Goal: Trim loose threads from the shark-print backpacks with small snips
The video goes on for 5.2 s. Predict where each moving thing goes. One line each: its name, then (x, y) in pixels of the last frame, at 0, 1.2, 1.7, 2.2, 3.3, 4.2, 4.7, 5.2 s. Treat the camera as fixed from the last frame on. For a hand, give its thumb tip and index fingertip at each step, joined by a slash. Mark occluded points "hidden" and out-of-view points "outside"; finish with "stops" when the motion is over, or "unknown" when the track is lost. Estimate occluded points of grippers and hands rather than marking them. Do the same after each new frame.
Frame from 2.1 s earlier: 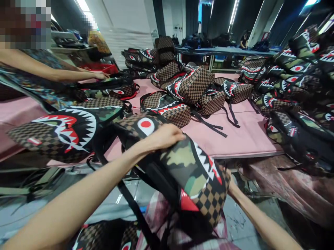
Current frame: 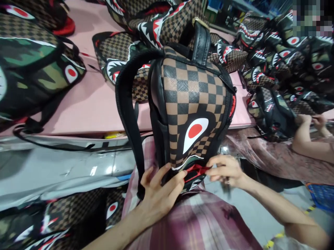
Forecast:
checkered and camouflage shark-print backpack: (189, 122) (204, 119) (143, 136) (174, 139) (183, 146) (185, 137) (183, 117) (174, 124)
small black thread snips: (224, 183) (215, 196) (203, 170) (192, 146) hidden hidden (206, 197) (201, 187)
left hand: (180, 179)/(182, 182) (185, 181)/(193, 182) (92, 148)/(110, 141) (126, 112)/(127, 113) (180, 119)/(196, 95) (173, 159)/(172, 157) (175, 185)/(179, 186) (170, 168)/(173, 168)
right hand: (214, 170)/(209, 171) (209, 184)/(205, 182) (184, 125)/(181, 123) (196, 136)/(181, 126) (187, 130)/(184, 125) (200, 161)/(193, 158) (201, 182)/(194, 181) (198, 173)/(189, 172)

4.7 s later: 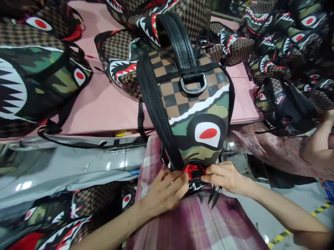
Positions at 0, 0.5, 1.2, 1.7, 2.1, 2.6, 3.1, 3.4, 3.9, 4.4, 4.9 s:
checkered and camouflage shark-print backpack: (188, 115) (179, 122) (179, 124) (192, 126) (192, 123) (192, 124) (191, 123) (189, 124) (188, 125) (180, 125) (186, 129)
small black thread snips: (214, 196) (210, 186) (213, 184) (216, 180) (219, 182) (223, 168) (223, 176) (216, 175) (207, 173) (200, 172) (211, 179)
left hand: (183, 183)/(186, 184) (177, 167)/(180, 167) (185, 156)/(179, 160) (181, 169)/(186, 174) (182, 173)/(189, 177) (180, 183)/(189, 186) (177, 187)/(186, 189) (176, 187)/(183, 191) (174, 186)/(183, 191) (131, 174)/(118, 179) (182, 188)/(186, 187)
right hand: (209, 181)/(202, 180) (205, 171)/(196, 171) (209, 170)/(199, 171) (214, 164)/(204, 164) (215, 169)/(206, 166) (214, 158)/(211, 149) (212, 158)/(206, 156) (203, 164)/(196, 160) (201, 160)/(195, 157) (206, 163)/(198, 159) (211, 166)/(204, 168)

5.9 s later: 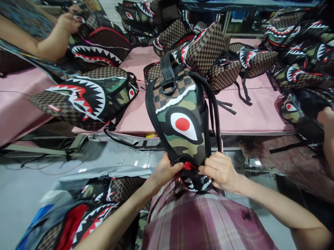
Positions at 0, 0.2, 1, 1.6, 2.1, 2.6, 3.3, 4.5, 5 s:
checkered and camouflage shark-print backpack: (181, 126) (180, 127) (185, 129) (189, 132) (212, 98) (212, 85) (215, 76) (202, 77) (208, 81)
small black thread snips: (208, 184) (209, 182) (213, 175) (225, 151) (231, 123) (240, 77) (240, 80) hidden (273, 82)
left hand: (182, 164)/(179, 156) (181, 169)/(184, 157) (178, 157)/(174, 149) (178, 125)/(171, 131) (194, 125)/(192, 127) (199, 110)/(196, 103) (212, 49)/(204, 58) outside/(199, 5) unknown
right hand: (204, 171)/(203, 171) (203, 168)/(202, 169) (209, 164)/(204, 161) (216, 152)/(214, 144) (230, 133)/(238, 121) (237, 72)/(238, 50) (235, 75)/(236, 56) (279, 59)/(275, 49) (258, 74)/(255, 63)

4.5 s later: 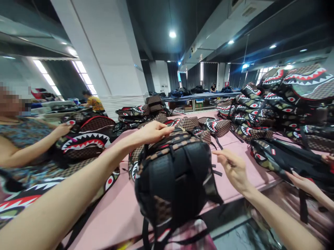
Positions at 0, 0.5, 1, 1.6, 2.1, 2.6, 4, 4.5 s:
checkered and camouflage shark-print backpack: (175, 179) (179, 185) (182, 185) (183, 199) (189, 200) (183, 190) (172, 187) (174, 185)
small black thread snips: hidden (223, 171) (228, 206) (199, 169) (224, 153) (217, 162) hidden hidden
right hand: (218, 161)/(212, 158) (212, 166)/(207, 161) (209, 199)/(202, 184) (194, 170)/(198, 163) (224, 154)/(222, 152) (220, 166)/(214, 163) (176, 143)/(170, 141) (177, 138)/(181, 140)

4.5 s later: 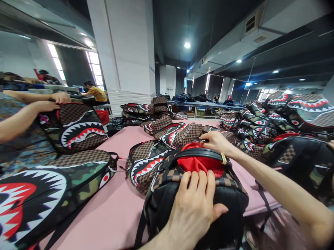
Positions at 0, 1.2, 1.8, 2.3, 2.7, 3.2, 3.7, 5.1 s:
checkered and camouflage shark-print backpack: (196, 196) (208, 208) (223, 237) (221, 224) (232, 240) (223, 230) (222, 220) (222, 217)
small black thread snips: hidden (212, 148) (224, 179) (236, 175) (238, 174) (236, 165) hidden hidden
left hand: (222, 202)/(209, 169) (199, 157)/(194, 159) (205, 203)/(210, 195) (202, 180)/(206, 179) (214, 191)/(215, 192) (215, 171)/(211, 181) (213, 167)/(209, 177) (212, 186)/(216, 181)
right hand: (199, 145)/(202, 148) (205, 153)/(212, 159) (218, 189)/(219, 191) (227, 185)/(226, 189) (230, 185)/(235, 191) (234, 178)/(229, 162) (248, 171)/(239, 169) (236, 177)/(228, 175)

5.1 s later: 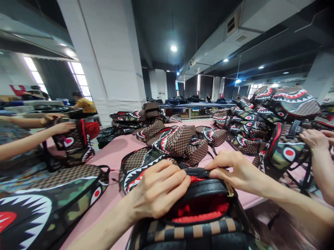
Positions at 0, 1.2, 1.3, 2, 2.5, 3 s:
small black thread snips: hidden (209, 151) (213, 158) (214, 154) (212, 167) (218, 161)
left hand: (184, 186)/(191, 181) (185, 181)/(191, 179) (186, 176)/(190, 176) (193, 166)/(185, 173) (192, 163)/(185, 171) (204, 168)/(190, 175)
right hand: (210, 174)/(204, 173) (207, 163)/(204, 153) (201, 165)/(198, 153) (211, 152)/(211, 157) (205, 178)/(209, 177) (208, 169)/(216, 178)

